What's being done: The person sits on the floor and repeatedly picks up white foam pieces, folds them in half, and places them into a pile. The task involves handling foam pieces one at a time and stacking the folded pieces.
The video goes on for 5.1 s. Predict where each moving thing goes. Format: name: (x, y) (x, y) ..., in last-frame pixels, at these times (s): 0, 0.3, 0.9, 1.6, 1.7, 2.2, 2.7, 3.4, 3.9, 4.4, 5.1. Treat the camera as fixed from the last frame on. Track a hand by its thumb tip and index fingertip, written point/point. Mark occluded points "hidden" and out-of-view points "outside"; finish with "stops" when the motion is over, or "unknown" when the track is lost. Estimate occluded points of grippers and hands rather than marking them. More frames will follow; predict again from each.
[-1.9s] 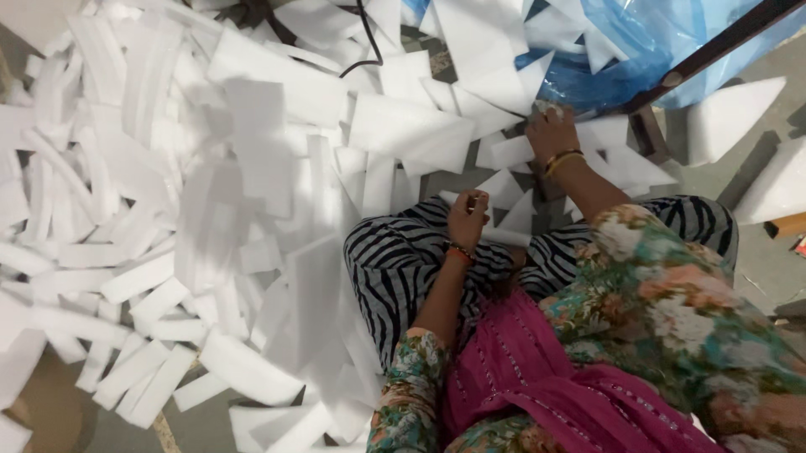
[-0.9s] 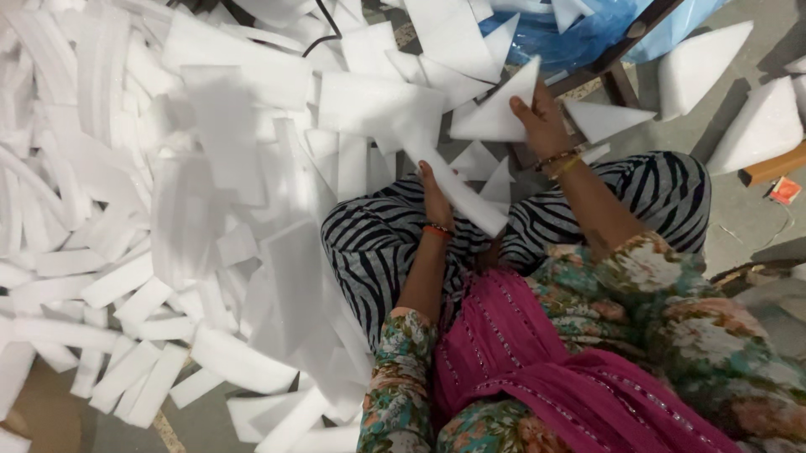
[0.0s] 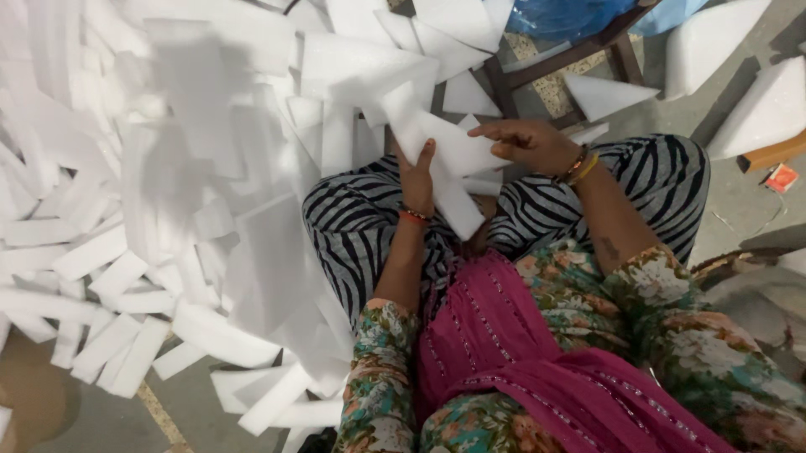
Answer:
long white foam strip: (437, 174) (438, 172) (414, 167) (417, 162) (412, 168) (400, 164) (348, 166) (284, 140) (439, 181) (446, 199) (444, 196)
white foam triangle: (469, 151) (459, 142) (507, 249) (496, 184) (513, 166) (598, 262) (416, 206) (449, 232) (465, 142) (463, 151) (462, 149)
left hand: (430, 142)/(409, 127) (418, 139)/(411, 125) (387, 141)/(396, 134) (382, 146)/(393, 143) (367, 150)/(382, 146) (363, 148)/(374, 144) (303, 163)/(318, 153) (301, 132)/(255, 123) (425, 144)/(415, 120) (436, 149)/(421, 122) (438, 150)/(421, 119)
right hand: (493, 150)/(475, 124) (474, 155)/(466, 116) (527, 259)/(522, 250) (504, 198)/(501, 201) (536, 195)/(526, 196) (611, 268)/(603, 254) (425, 191)/(404, 166) (471, 240)/(491, 237) (479, 162)/(476, 114) (477, 181)/(472, 122) (476, 178)/(474, 126)

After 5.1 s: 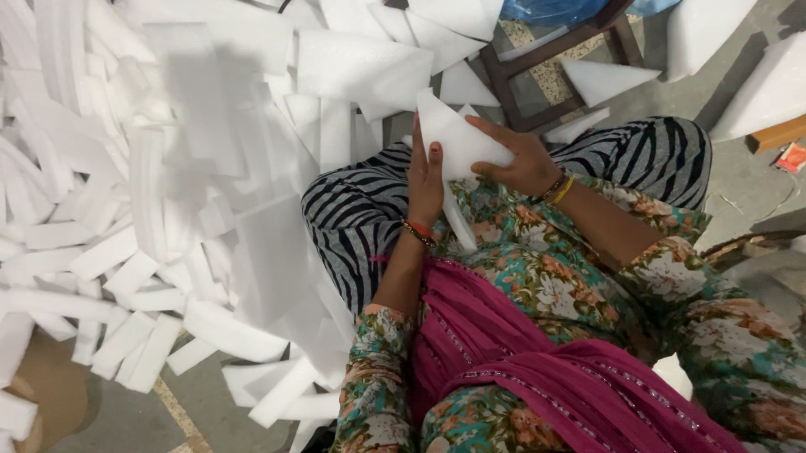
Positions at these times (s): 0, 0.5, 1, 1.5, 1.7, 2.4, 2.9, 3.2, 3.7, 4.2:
long white foam strip: (443, 189) (450, 189) (519, 129) (579, 1) (590, 30) (445, 176) (425, 167) (421, 165) (420, 150) (446, 138)
white foam triangle: (460, 141) (469, 142) (557, 65) outside outside (456, 120) (406, 110) (397, 111) (392, 98) (418, 79)
white foam triangle: (501, 146) (501, 146) (501, 146) (501, 146) (501, 146) (501, 146) (501, 146) (506, 149) (506, 61) (505, 101)
left hand: (435, 142)/(419, 113) (441, 158)/(421, 108) (445, 74)/outside outside outside (420, 115)/(425, 100) (389, 128)/(412, 125) (384, 132)/(407, 126) (383, 128)/(408, 120) (418, 133)/(397, 114)
right hand: (474, 170)/(471, 117) (485, 173)/(485, 118) (560, 102)/(572, 30) outside outside (559, 66)/(540, 36) (499, 154)/(495, 137) (511, 151)/(508, 138) (549, 64)/(550, 45) (512, 123)/(490, 130)

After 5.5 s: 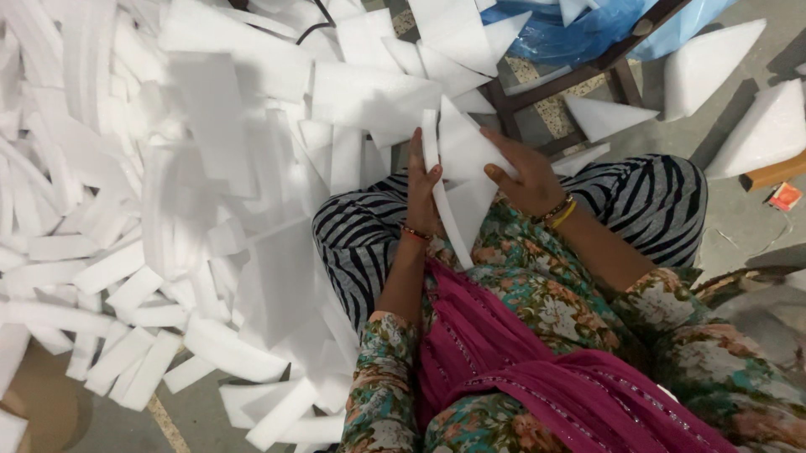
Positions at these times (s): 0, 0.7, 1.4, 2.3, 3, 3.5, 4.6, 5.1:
long white foam strip: (440, 195) (437, 197) (439, 206) (480, 191) (548, 54) (572, 108) (472, 111) (469, 123)
white foam triangle: (470, 209) (467, 213) (472, 222) (508, 223) (596, 80) (599, 150) (476, 143) (475, 156)
white foam triangle: (469, 147) (461, 156) (461, 164) (523, 159) outside (714, 60) (523, 102) (531, 109)
left hand: (440, 165)/(420, 129) (441, 160)/(417, 128) (436, 168)/(412, 133) (454, 156)/(478, 110) outside (544, 71)/outside (431, 245)/(426, 208) (461, 249)/(459, 221)
right hand: (487, 168)/(489, 130) (480, 188)/(473, 142) (486, 176)/(474, 144) (526, 197)/(535, 151) (648, 33)/outside (632, 118)/(677, 14) (498, 144)/(515, 110) (499, 150)/(509, 123)

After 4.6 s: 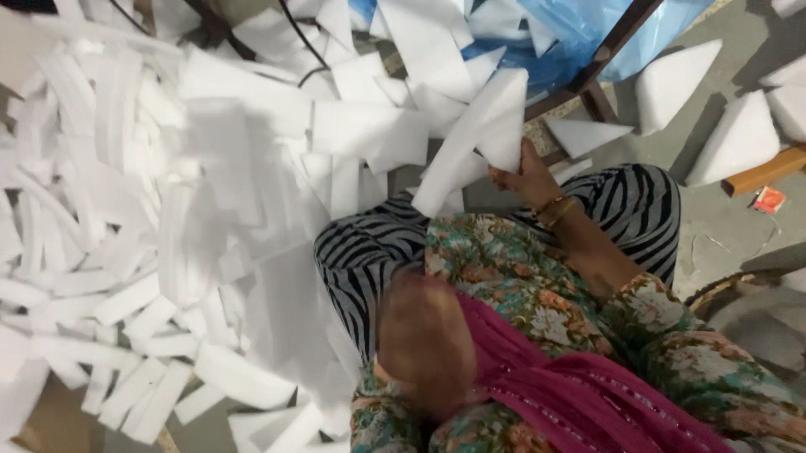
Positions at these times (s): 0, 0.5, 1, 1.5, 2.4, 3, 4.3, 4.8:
long white foam strip: (463, 141) (462, 152) (479, 150) (485, 130) (425, 140) (499, 156) (480, 183) (518, 119)
white foam triangle: (470, 170) (470, 182) (484, 179) (473, 168) (392, 148) (458, 184) (460, 201) (491, 139)
white foam triangle: (505, 130) (501, 139) (519, 139) (519, 140) (420, 186) (470, 135) (452, 154) (495, 77)
left hand: (429, 265)/(422, 231) (459, 268)/(456, 242) (453, 273)/(443, 247) (479, 226)/(465, 202) (392, 202)/(388, 195) (449, 191)/(427, 177) (448, 197)/(441, 179) (482, 132)/(476, 106)
right hand: (490, 170)/(504, 138) (492, 175)/(500, 150) (506, 172)/(520, 154) (519, 156)/(515, 143) (467, 221)/(467, 227) (501, 159)/(515, 126) (489, 195)/(474, 164) (531, 138)/(511, 102)

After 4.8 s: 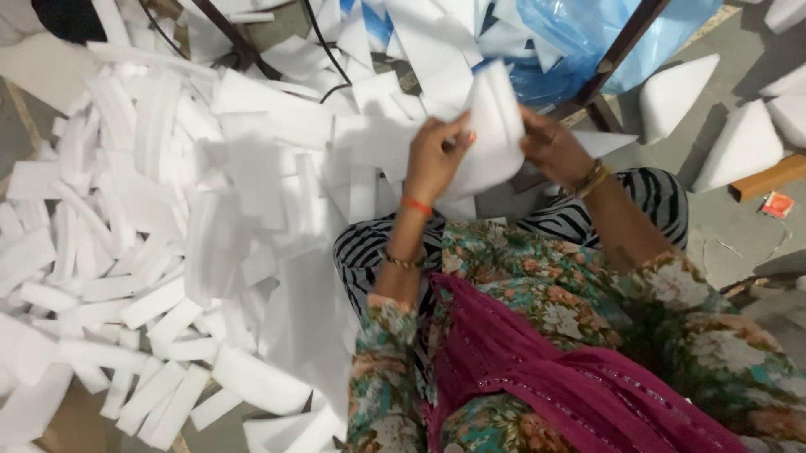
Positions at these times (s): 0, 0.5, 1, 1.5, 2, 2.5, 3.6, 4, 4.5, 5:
long white foam strip: (509, 126) (522, 64) (525, 98) (490, 172) (476, 208) (489, 214) (509, 221) (473, 191) (414, 154) (497, 145)
white foam triangle: (482, 145) (487, 32) (476, 90) (461, 179) (455, 208) (470, 206) (493, 217) (449, 187) (387, 149) (476, 133)
white foam triangle: (486, 86) hidden hidden hidden hidden hidden hidden (420, 223) (447, 202) (476, 181)
left hand: (474, 137)/(469, 113) outside (477, 54)/(472, 26) (453, 163)/(444, 143) (445, 198)/(438, 187) (458, 199)/(455, 190) (504, 226)/(485, 188) (476, 209)/(464, 178) (411, 182)/(401, 166) (445, 188)/(446, 171)
right hand: (520, 144)/(503, 110) outside (546, 79)/(532, 24) (496, 176)/(486, 136) (479, 202)/(468, 173) (484, 205)/(486, 169) (497, 172)/(510, 181) (483, 193)/(482, 160) (471, 172)/(472, 161) (508, 155)/(507, 137)

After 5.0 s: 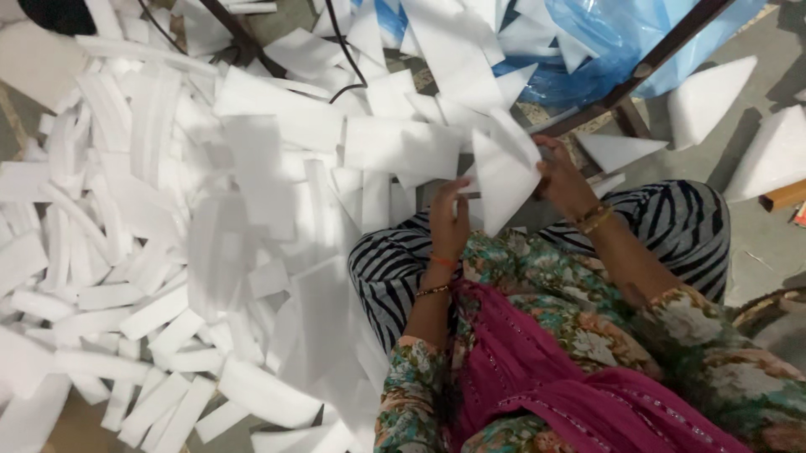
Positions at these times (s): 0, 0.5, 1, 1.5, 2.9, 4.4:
long white foam strip: (521, 148) (496, 175) (498, 169) (506, 166) (505, 170) (557, 75)
white foam triangle: (499, 136) (484, 165) (487, 157) (493, 156) (495, 151) hidden
white foam triangle: (499, 186) (474, 197) (474, 190) (478, 186) (483, 186) (506, 86)
left hand: (466, 193)/(468, 176) (470, 192)/(455, 163) (471, 193)/(456, 165) (475, 194)/(459, 168) (481, 191)/(468, 160) (512, 41)/(516, 33)
right hand: (534, 159)/(531, 139) (504, 195)/(499, 157) (506, 186)/(503, 154) (510, 185)/(509, 154) (511, 187)/(506, 150) (575, 73)/(568, 28)

